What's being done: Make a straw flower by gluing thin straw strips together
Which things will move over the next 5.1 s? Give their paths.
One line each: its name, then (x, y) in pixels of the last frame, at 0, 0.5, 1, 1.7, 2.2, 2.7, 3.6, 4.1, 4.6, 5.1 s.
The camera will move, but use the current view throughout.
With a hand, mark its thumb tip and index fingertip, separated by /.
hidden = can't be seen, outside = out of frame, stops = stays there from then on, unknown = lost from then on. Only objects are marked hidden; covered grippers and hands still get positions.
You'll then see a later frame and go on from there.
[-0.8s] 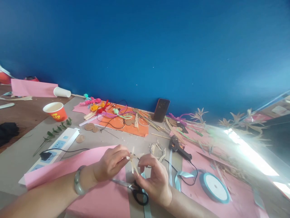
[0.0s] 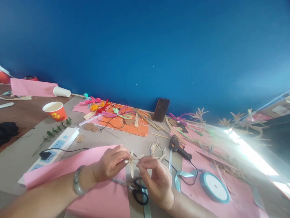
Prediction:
star-shaped straw flower: (131, 162) (131, 159) (130, 154) (130, 155) (131, 155) (133, 160) (134, 164) (135, 171) (134, 159) (131, 152)
left hand: (126, 159)/(130, 160) (125, 157)/(129, 156) (124, 153)/(128, 152) (125, 155)/(127, 156) (127, 154)/(127, 158) (130, 158)/(129, 162) (132, 163)/(133, 167) (134, 173)/(134, 176) (132, 160)/(131, 165) (129, 153)/(129, 156)
right hand: (142, 167)/(142, 170) (142, 161)/(144, 166) (133, 166)/(128, 170) (129, 165)/(131, 178) (127, 166)/(130, 176) (139, 153)/(139, 157) (138, 153)/(141, 160) (136, 160)/(137, 164) (144, 145)/(138, 149) (136, 149)/(135, 156)

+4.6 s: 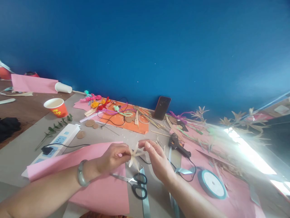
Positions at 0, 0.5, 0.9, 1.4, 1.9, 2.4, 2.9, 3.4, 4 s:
star-shaped straw flower: (134, 155) (131, 149) (130, 144) (130, 121) (127, 119) (128, 120) (129, 120) (129, 123) (128, 121)
left hand: (131, 156)/(131, 161) (129, 150)/(129, 152) (128, 143)/(127, 148) (130, 123)/(129, 126) (130, 123)/(128, 128) (130, 125)/(130, 128) (132, 127)/(131, 128) (131, 126)/(129, 133) (126, 125)/(126, 131)
right hand: (144, 142)/(138, 146) (137, 146)/(135, 153) (142, 140)/(139, 150) (140, 137)/(140, 134) (131, 132)/(129, 129) (131, 129)/(129, 132) (133, 130)/(131, 134) (131, 132)/(131, 137) (133, 131)/(134, 134)

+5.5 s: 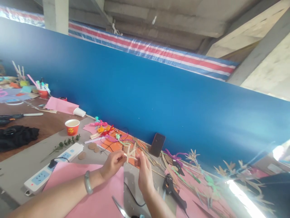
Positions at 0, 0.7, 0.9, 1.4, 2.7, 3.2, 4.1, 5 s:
star-shaped straw flower: (130, 154) (132, 159) (132, 169) (133, 180) (129, 156) (128, 155) (124, 147) (124, 148)
left hand: (126, 156)/(124, 163) (131, 164)/(126, 170) (133, 172)/(129, 176) (132, 181)/(130, 185) (128, 160)/(126, 163) (127, 158)/(125, 162) (123, 151)/(123, 154) (124, 153)/(123, 154)
right hand: (141, 153)/(137, 160) (139, 153)/(139, 149) (134, 164)/(133, 156) (132, 170)/(133, 173) (135, 156)/(133, 161) (130, 161)/(129, 170) (145, 148)/(141, 149) (161, 179)/(156, 170)

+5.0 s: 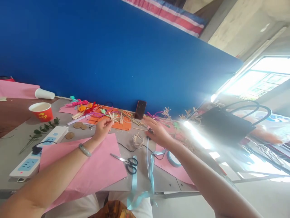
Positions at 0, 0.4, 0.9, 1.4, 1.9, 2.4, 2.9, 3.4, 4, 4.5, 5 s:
star-shaped straw flower: (112, 117) (113, 118) (113, 118) (113, 118) (112, 117) (106, 113) (109, 111) (109, 116) (109, 116) (111, 117) (108, 112)
light blue ribbon strip: (134, 180) (134, 180) (138, 183) (140, 186) (144, 153) (129, 133) (124, 133) (119, 134) (119, 136) (123, 135) (126, 129)
left hand: (114, 122)/(113, 123) (114, 122)/(113, 124) (114, 122)/(113, 123) (114, 122)/(113, 123) (115, 121)/(114, 124) (108, 114)/(109, 115) (111, 115)/(111, 118) (108, 120)/(105, 124) (110, 121)/(108, 124) (110, 120)/(109, 124) (108, 116)/(109, 121)
right hand: (147, 130)/(142, 126) (137, 170)/(141, 169) (136, 170)/(137, 170) (141, 162)/(131, 160) (141, 132)/(141, 129) (128, 113)/(127, 112) (124, 118)/(122, 115) (131, 119)/(133, 122) (123, 122)/(128, 126) (119, 123)/(117, 126) (123, 117)/(121, 125)

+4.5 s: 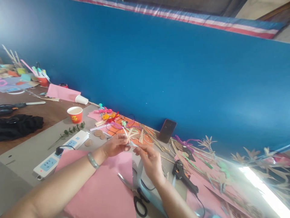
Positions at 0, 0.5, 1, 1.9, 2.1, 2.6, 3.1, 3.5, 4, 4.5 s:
star-shaped straw flower: (129, 136) (127, 130) (134, 135) (131, 132) (131, 131) (136, 137) (136, 138) (136, 137) (136, 138) (139, 140)
light blue ribbon strip: (140, 168) (146, 161) (147, 172) (141, 166) (140, 167) (141, 166) (138, 168) (140, 169) (137, 169) (138, 171)
left hand: (128, 141)/(126, 144) (127, 135)/(126, 140) (134, 141)/(134, 145) (132, 136)/(131, 140) (132, 135)/(130, 138) (135, 142)/(134, 146) (136, 141)/(137, 145) (136, 141)/(136, 145) (137, 142)/(135, 147) (136, 147)/(134, 151)
right hand: (138, 147)/(135, 149) (143, 141)/(140, 149) (138, 143)/(135, 146) (136, 146)/(136, 147) (135, 146)/(134, 146) (138, 144)/(138, 143) (136, 145)/(136, 145) (137, 145)/(136, 146) (138, 147)/(138, 147) (139, 152)/(140, 152)

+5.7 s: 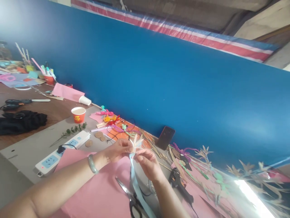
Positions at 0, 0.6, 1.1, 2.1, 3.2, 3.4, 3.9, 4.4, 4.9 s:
star-shaped straw flower: (135, 144) (134, 141) (137, 143) (135, 140) (133, 137) stops
left hand: (133, 148)/(132, 151) (134, 146)/(132, 149) (136, 148)/(136, 152) (135, 145)/(134, 150) (134, 143)/(132, 146) (133, 143)/(131, 146) stops
right hand: (139, 157)/(138, 154) (136, 154)/(138, 153) (137, 149)/(136, 156) (139, 149)/(138, 152) (162, 145)/(167, 156) (166, 147)/(169, 137) (181, 144)/(177, 140) (175, 149)/(171, 143) (188, 147)/(184, 142)

